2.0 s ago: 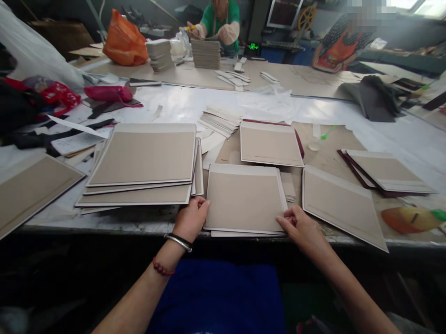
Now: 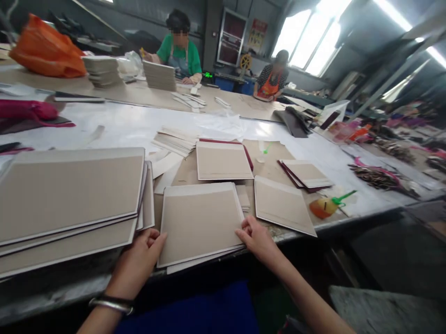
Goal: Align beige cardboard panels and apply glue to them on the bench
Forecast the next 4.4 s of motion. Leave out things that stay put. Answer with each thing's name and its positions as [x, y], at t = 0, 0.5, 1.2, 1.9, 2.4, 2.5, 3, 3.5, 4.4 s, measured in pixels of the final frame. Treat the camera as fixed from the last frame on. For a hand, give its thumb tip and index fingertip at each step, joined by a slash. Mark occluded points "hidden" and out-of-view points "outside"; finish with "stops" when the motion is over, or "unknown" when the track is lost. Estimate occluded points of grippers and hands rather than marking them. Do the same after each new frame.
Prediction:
beige cardboard panel: [202, 225] [206, 217] [200, 224] stops

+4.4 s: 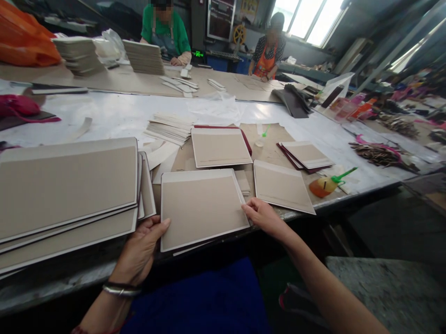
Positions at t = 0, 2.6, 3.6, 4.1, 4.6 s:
beige cardboard panel: [202, 211] [213, 209] [235, 198] [243, 192] [214, 210]
left hand: [174, 222]/[165, 218] [214, 209]/[209, 193] unknown
right hand: [243, 206]/[247, 212] [247, 220]/[252, 223] [242, 224]/[256, 230] [236, 218]/[257, 227] [248, 208]/[250, 223]

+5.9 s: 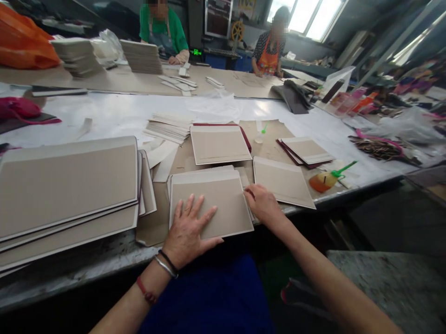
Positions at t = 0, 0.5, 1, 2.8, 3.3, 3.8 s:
right hand: [245, 194]/[244, 195] [236, 178]/[235, 180] [233, 176]/[233, 177] unknown

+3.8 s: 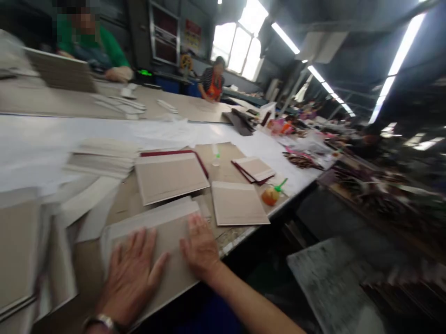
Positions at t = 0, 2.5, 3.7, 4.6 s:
amber glue bottle with green nozzle: [270, 196] [238, 255] outside outside
right hand: [181, 245]/[190, 221] [237, 269]/[239, 239] outside/[161, 326] outside

